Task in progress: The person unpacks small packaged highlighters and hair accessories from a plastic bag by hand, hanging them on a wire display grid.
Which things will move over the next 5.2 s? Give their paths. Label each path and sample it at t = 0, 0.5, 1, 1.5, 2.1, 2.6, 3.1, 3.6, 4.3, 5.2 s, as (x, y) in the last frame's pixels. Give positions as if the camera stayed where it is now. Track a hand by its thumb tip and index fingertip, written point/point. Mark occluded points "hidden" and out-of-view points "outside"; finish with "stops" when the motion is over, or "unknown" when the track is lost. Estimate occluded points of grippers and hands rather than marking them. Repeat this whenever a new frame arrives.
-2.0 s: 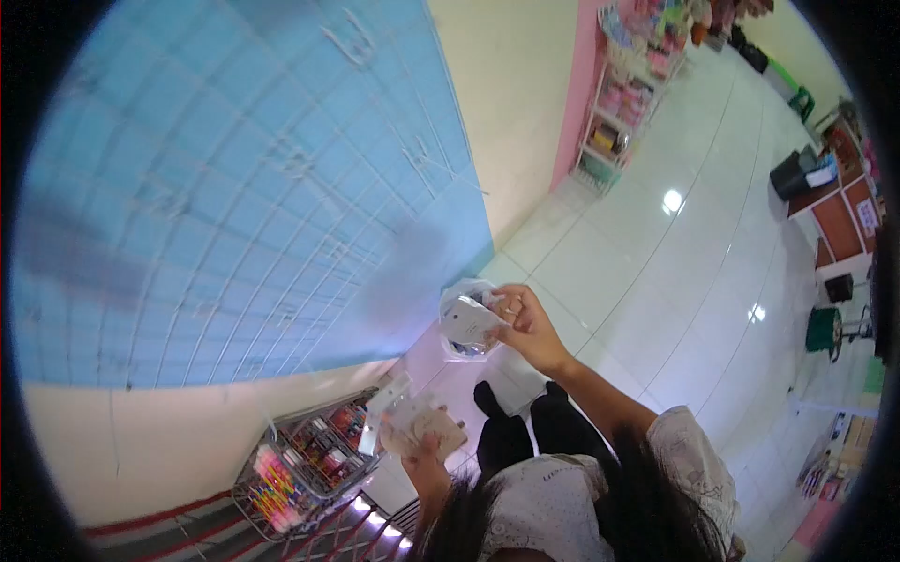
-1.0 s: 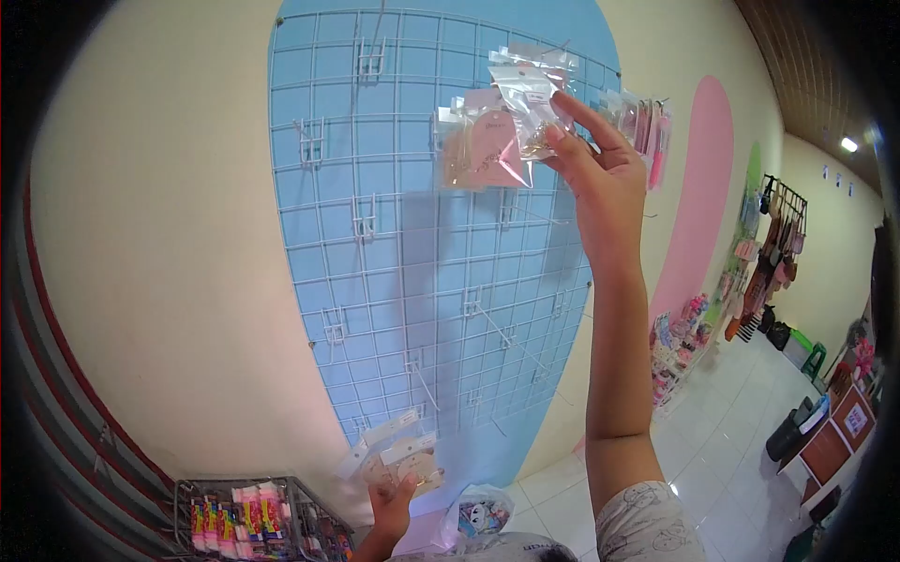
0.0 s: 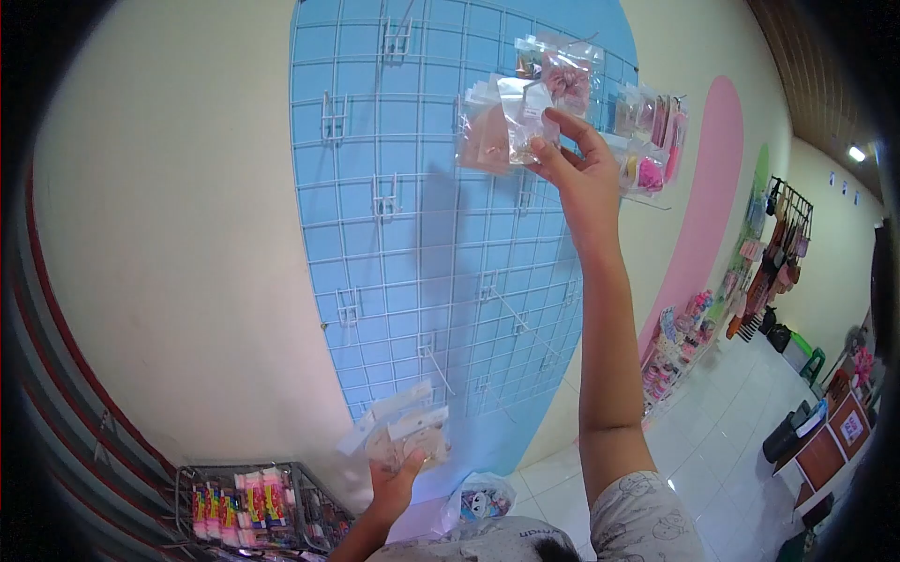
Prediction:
hair clip packet with white card: (420, 438) (481, 313) (569, 104) (548, 106) hidden hidden hidden hidden hidden hidden
silver hair clip on pink card: hidden (439, 274) (486, 296) (497, 261) (505, 178) (560, 109) (554, 115) hidden hidden hidden
gold hair clip on beige card: (373, 437) (402, 306) (412, 308) (405, 269) (419, 190) (423, 194) (450, 195) (526, 170) (555, 124) (528, 132)
left hand: (421, 452)/(409, 425) (456, 323)/(460, 294) (468, 326)/(463, 296) (474, 286)/(463, 253) (495, 200)/(479, 175) (453, 196)/(465, 182) (481, 207)/(455, 190) (550, 198)/(504, 147) (514, 243)/(481, 192) (357, 467)/(351, 447)
right hand: (540, 137)/(551, 112) (487, 306)/(494, 290) (589, 79)/(576, 94) (560, 83)/(554, 102) (593, 131)/(578, 145) (584, 93)/(575, 112) (580, 99)/(568, 113) (559, 141)/(544, 159) (578, 98)/(570, 122) (622, 355)/(614, 363)

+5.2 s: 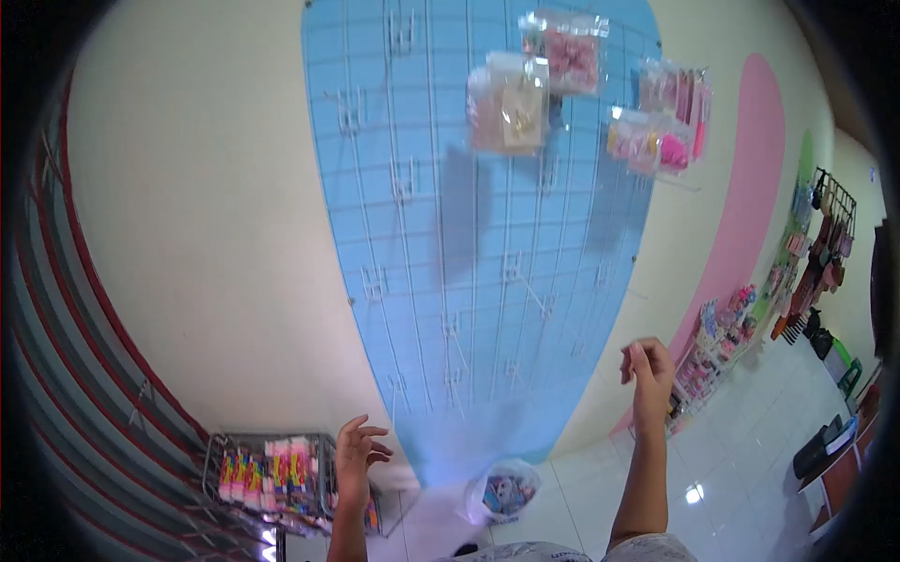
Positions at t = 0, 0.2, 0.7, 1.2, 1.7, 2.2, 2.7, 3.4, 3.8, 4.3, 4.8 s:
blue Spidol highlighter pack: hidden hidden (490, 490) (490, 490) (496, 484) (502, 478) (496, 471) (423, 419) (302, 168) (294, 177) (284, 174)
green highlighter in clear packet: hidden hidden hidden hidden hidden (496, 495) (500, 503) (497, 440) (469, 390) (440, 372) (430, 372)
dark blue highlighter in clear packet: hidden hidden hidden hidden hidden hidden hidden (484, 467) (454, 415) (426, 396) (418, 394)
left hand: (363, 434)/(363, 416) (390, 482)/(392, 475) (473, 542)/(477, 540) (461, 559)/(463, 560) (459, 561)/outside (458, 557)/(461, 558) (498, 502)/(492, 494) (425, 427)/(417, 405) (317, 173)/(314, 163) (317, 186)/(319, 173) (316, 181)/(319, 169)
right hand: (635, 342)/(627, 350) (639, 413)/(633, 422) (518, 544)/(520, 544) (488, 497)/(494, 495) (479, 498)/(483, 495) (497, 497)/(505, 493) (507, 505)/(511, 486) (504, 458)/(511, 410) (474, 406)/(489, 364) (443, 386)/(463, 352) (430, 385)/(451, 353)

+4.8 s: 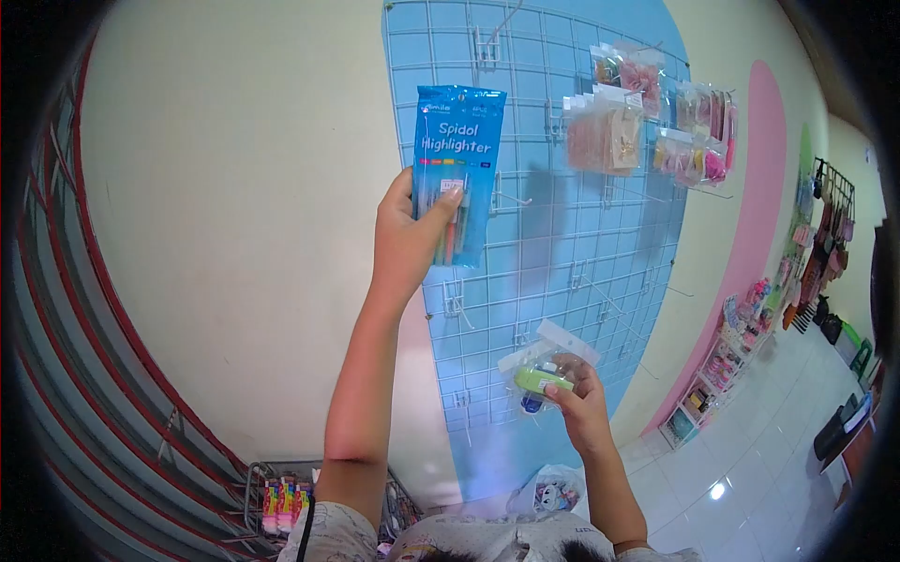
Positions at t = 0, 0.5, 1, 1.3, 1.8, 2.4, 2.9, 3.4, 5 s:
green highlighter in clear packet: (544, 377) (546, 376) (529, 294) (437, 211) (459, 144) (451, 157) (434, 162) stops
dark blue highlighter in clear packet: (533, 399) (532, 400) (516, 327) (456, 248) (387, 236) (389, 223) (424, 196) (489, 165) hidden
small clear packet with white header: hidden hidden (480, 289) (404, 245) (349, 226) (353, 202) (393, 173) (448, 142) hidden
left hand: (457, 189)/(449, 177) (452, 178)/(446, 172) (488, 291)/(488, 258) (415, 245)/(446, 210) (379, 221)/(392, 201) (389, 204)/(396, 194) (427, 178)/(416, 156) (445, 121)/(452, 123) (364, 285)/(362, 269)
right hand: (550, 388)/(558, 357) (548, 388)/(558, 358) (535, 310)/(550, 266) (443, 215)/(461, 190) (500, 97)/(487, 123) (486, 100)/(480, 130) (487, 107)/(504, 110) (488, 107)/(493, 116) (632, 262)/(631, 236)

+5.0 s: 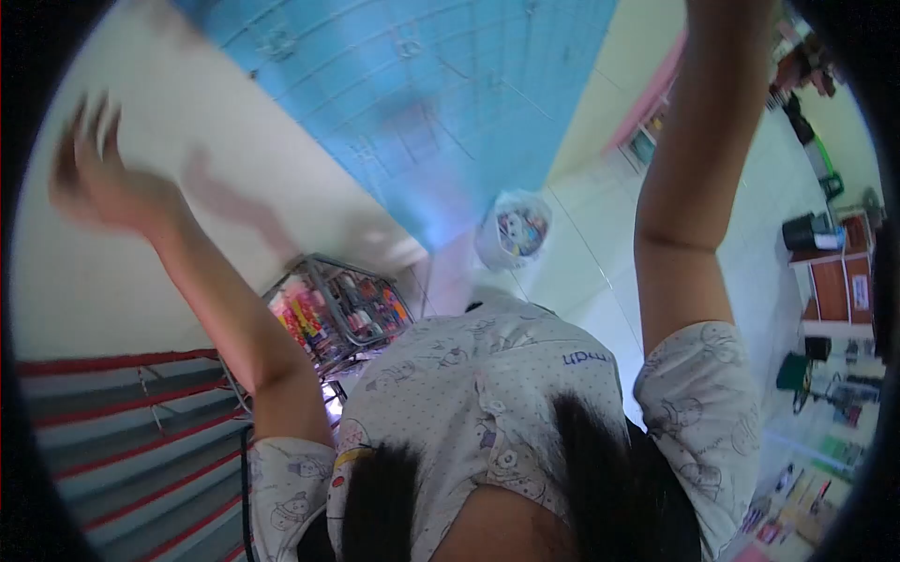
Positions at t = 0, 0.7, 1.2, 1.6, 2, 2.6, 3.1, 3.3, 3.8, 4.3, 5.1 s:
white plastic bag of goods: (516, 230) (516, 230) (516, 230) (517, 234) (503, 250) stops
left hand: (89, 126)/(86, 109) (516, 286)/(518, 278) (505, 250)/(497, 239) (492, 271)/(485, 259) (481, 291)/(475, 276) (484, 290)/(480, 279) (497, 276)/(497, 281) (485, 268)/(482, 257) (324, 340)/(331, 310) (352, 339)/(364, 322) (432, 294)/(440, 288)

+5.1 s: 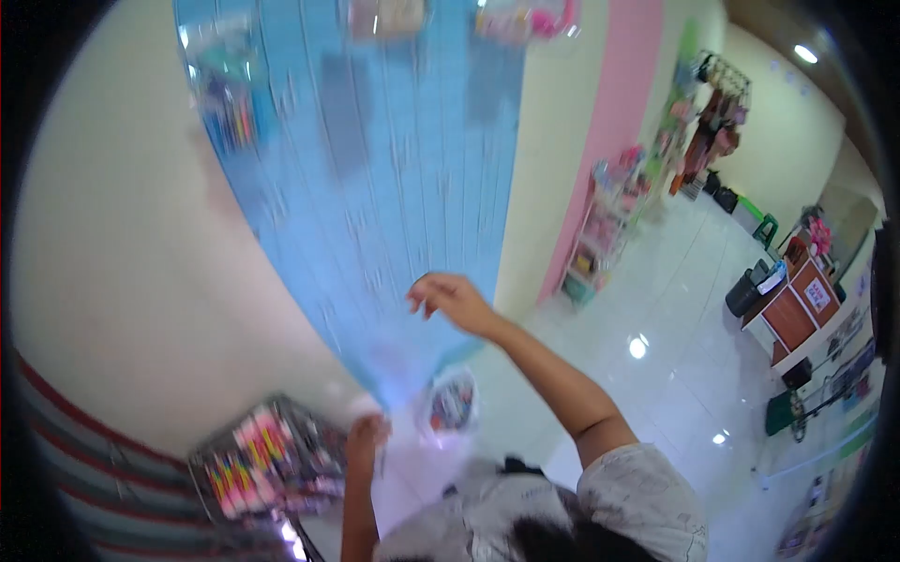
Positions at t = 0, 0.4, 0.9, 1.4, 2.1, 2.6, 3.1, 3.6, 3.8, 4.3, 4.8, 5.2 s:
purple packet with orange item: hidden hidden hidden (450, 430) (494, 402) (592, 135) (552, 82) (501, 78) (511, 73) hidden hidden hidden
left hand: (374, 418)/(381, 415) (448, 436)/(439, 437) (507, 414)/(503, 415) (448, 464)/(449, 464) (502, 411)/(491, 412) (513, 354)/(513, 353) (514, 338)/(512, 335) (511, 335)/(511, 333) (497, 359)/(495, 357) (456, 452)/(457, 448) (475, 464)/(476, 461) (453, 448)/(455, 444)
right hand: (420, 290)/(414, 298) (512, 312)/(510, 315) (481, 409)/(483, 411) (442, 425)/(450, 422) (510, 397)/(511, 403) (611, 140)/(601, 135) (582, 80)/(571, 87) (527, 91)/(524, 91) (545, 153)/(541, 152) (457, 412)/(458, 412) (433, 434)/(425, 429) (432, 414)/(430, 406)

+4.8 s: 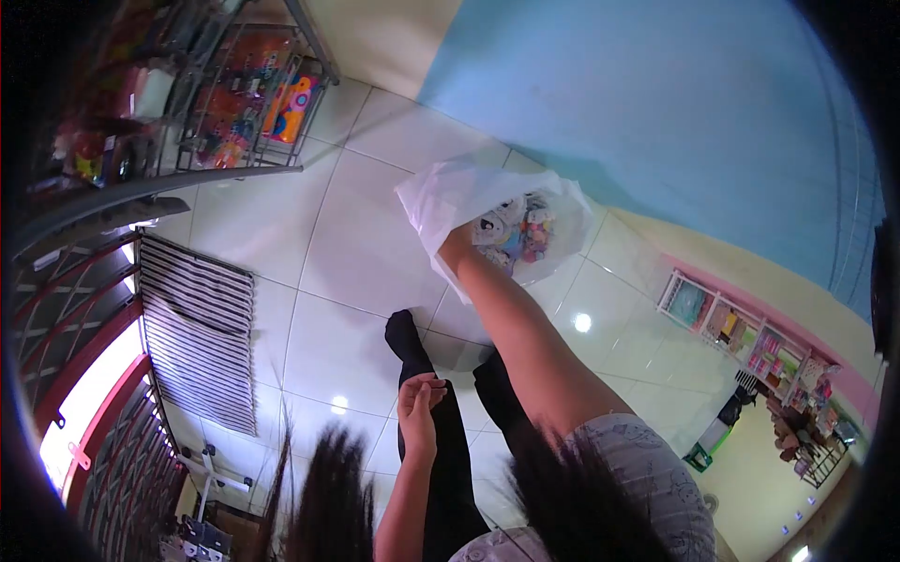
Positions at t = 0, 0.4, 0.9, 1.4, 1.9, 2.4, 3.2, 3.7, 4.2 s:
purple packet with orange item: hidden (475, 228) (480, 322) (434, 329) (438, 331) (441, 333) (498, 408) (417, 382) (422, 374)
purple packet with orange item: hidden hidden hidden hidden (496, 248) (496, 245) (520, 445) (452, 399) (457, 391)
left hand: (424, 383)/(430, 376) (435, 341)/(443, 335) (470, 324)/(467, 307) (437, 339)/(425, 321) (439, 338)/(429, 321) (443, 342)/(432, 324) (523, 429)/(498, 392) (432, 397)/(411, 372) (438, 385)/(417, 364)
right hand: (428, 214)/(429, 194) (477, 213)/(492, 198) (504, 362)/(506, 341) (509, 240)/(520, 232) (503, 252)/(515, 248) (494, 246)/(499, 249) (527, 440)/(522, 386) (482, 243)/(494, 235) (470, 238)/(487, 224)

